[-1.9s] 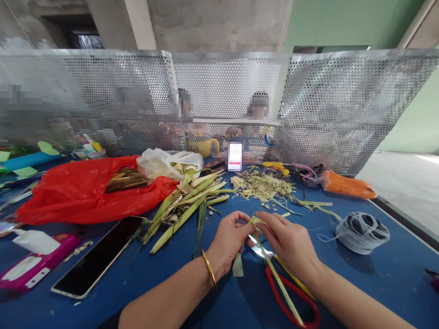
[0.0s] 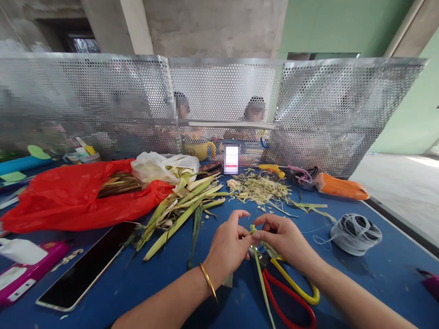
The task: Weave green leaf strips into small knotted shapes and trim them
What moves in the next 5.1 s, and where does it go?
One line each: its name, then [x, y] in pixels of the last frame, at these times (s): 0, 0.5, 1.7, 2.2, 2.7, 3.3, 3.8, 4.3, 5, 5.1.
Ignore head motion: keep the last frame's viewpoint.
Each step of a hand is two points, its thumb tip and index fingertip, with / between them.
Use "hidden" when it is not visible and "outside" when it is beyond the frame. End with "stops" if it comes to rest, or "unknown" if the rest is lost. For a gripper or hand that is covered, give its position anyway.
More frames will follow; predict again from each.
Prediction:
woven green leaf strip knot: [252, 229] [255, 229] [259, 240] [259, 241] [266, 256] [272, 268] [271, 251] [264, 241] [253, 225] [249, 223]
left hand: [254, 237]/[251, 216] [255, 235]/[250, 229] [266, 249]/[266, 244] [258, 249]/[265, 256] [260, 262]/[267, 272] [275, 280]/[282, 286] [274, 261]/[277, 262] [273, 245]/[270, 252] [260, 230]/[257, 237] [257, 227]/[254, 233]
right hand: [253, 233]/[253, 227] [254, 232]/[256, 230] [256, 227]/[260, 235] [258, 233]/[262, 236] [257, 230]/[262, 234] [269, 208]/[271, 216] [280, 201]/[285, 206] [272, 206]/[274, 205] [265, 207]/[263, 216] [271, 204]/[269, 210]

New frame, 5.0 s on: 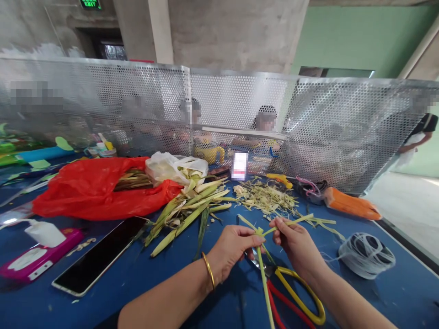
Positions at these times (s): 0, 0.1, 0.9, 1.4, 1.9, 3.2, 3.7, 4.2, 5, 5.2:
woven green leaf strip knot: [260, 233] [256, 230] [256, 230] [256, 233] [251, 225] [258, 234] [263, 238] [267, 247] [261, 235] [260, 235]
left hand: [267, 238]/[263, 246] [264, 235]/[261, 242] [265, 237]/[265, 239] [263, 238]/[265, 241] [258, 228]/[257, 229] [263, 231]/[263, 240] [268, 235]/[270, 245] [280, 252]/[277, 262] [265, 235]/[263, 238] [269, 245]/[262, 235]
right hand: [273, 216]/[270, 226] [279, 213]/[276, 220] [257, 257]/[249, 256] [255, 277]/[244, 273] [259, 243]/[262, 239] [328, 223]/[310, 209] [292, 216]/[288, 222] [264, 239]/[261, 243] [261, 259]/[249, 253] [254, 265]/[248, 261]

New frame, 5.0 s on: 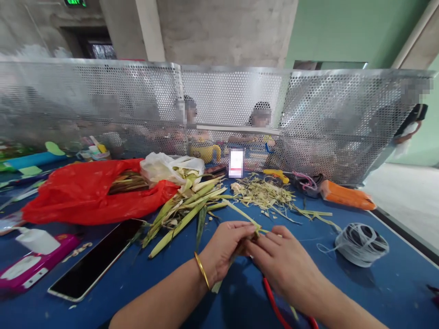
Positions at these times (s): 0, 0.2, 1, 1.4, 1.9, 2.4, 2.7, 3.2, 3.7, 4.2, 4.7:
woven green leaf strip knot: [257, 230] [256, 230] [250, 225] [248, 224] [252, 228] [253, 230] [249, 225] [253, 229] [253, 226] [254, 228] [248, 224]
left hand: [262, 230]/[260, 233] [265, 239]/[259, 230] [258, 224]/[259, 224] [255, 226]/[256, 223] [259, 224]/[258, 231] [260, 224]/[264, 233] [254, 220]/[256, 229] [260, 230]/[258, 236] [256, 232]/[260, 229] [261, 234]/[262, 232] [255, 225]/[255, 226]
right hand: [258, 254]/[246, 249] [251, 261]/[246, 256] [258, 257]/[254, 253] [258, 244]/[268, 261] [267, 229]/[266, 236] [279, 229]/[272, 236] [269, 236]/[266, 232] [270, 230]/[271, 240] [262, 253]/[249, 243] [255, 266]/[246, 260] [265, 238]/[265, 249]

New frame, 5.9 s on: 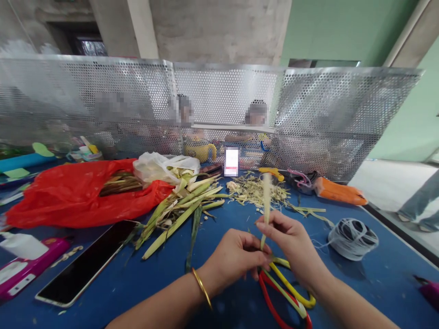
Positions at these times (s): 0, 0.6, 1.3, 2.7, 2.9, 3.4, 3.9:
woven green leaf strip knot: [263, 250] [234, 220] [242, 225] [243, 223] [255, 231] [248, 229] [246, 225]
left hand: [271, 255]/[273, 258] [238, 214]/[245, 219] [248, 219]/[255, 223] [254, 225]/[250, 223] [265, 235]/[259, 237] [257, 231]/[253, 231] [255, 228]/[252, 229]
right hand: [259, 222]/[258, 225] [247, 267]/[238, 258] [258, 247]/[250, 247] [263, 234]/[255, 237] [267, 221]/[267, 228] [262, 225]/[261, 226] [262, 243]/[256, 244]

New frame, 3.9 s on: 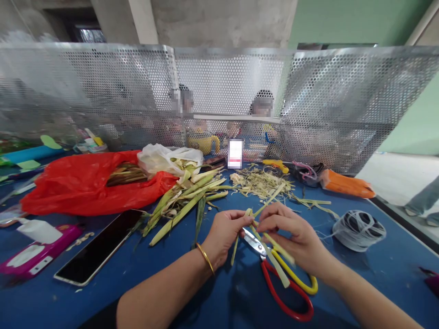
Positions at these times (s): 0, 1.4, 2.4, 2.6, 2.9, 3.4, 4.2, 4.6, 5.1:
woven green leaf strip knot: [250, 216] [266, 240] [255, 223] [256, 224] [253, 221] [256, 218] [249, 214] [247, 215] [255, 230]
left hand: [258, 218]/[256, 219] [263, 244]/[263, 253] [264, 223]/[262, 237] [264, 225]/[260, 234] [262, 222]/[257, 231] [263, 226]/[263, 228] [255, 214]/[251, 217] [254, 212]/[252, 219] [265, 227]/[262, 235]
right hand: [266, 233]/[260, 234] [261, 223]/[269, 232] [269, 217]/[265, 213] [270, 218]/[268, 224] [270, 219]/[261, 218] [254, 246]/[248, 241] [260, 224]/[262, 232] [259, 218]/[265, 235] [265, 209]/[269, 226]

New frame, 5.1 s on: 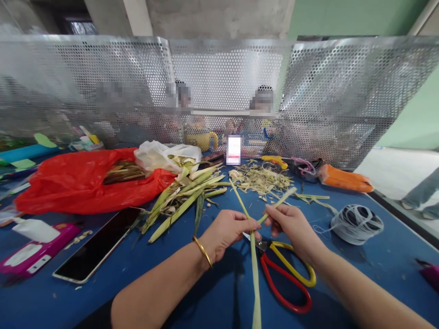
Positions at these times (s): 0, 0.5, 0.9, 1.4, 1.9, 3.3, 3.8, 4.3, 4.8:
woven green leaf strip knot: [254, 226] [266, 246] [263, 233] [252, 214] [246, 207] [266, 246] [248, 218] [246, 209] [251, 213]
left hand: [264, 222]/[261, 230] [276, 237]/[272, 252] [268, 226]/[268, 239] [261, 221]/[262, 218] [253, 209]/[254, 208] [279, 247]/[275, 263] [252, 208]/[258, 219] [254, 212]/[256, 211] [260, 214]/[261, 213]
right hand: [264, 205]/[269, 221] [255, 221]/[260, 232] [266, 214]/[261, 215] [248, 249]/[248, 248] [256, 222]/[262, 226] [261, 217]/[259, 213] [260, 234]/[252, 233] [255, 235]/[244, 228] [264, 217]/[262, 221]

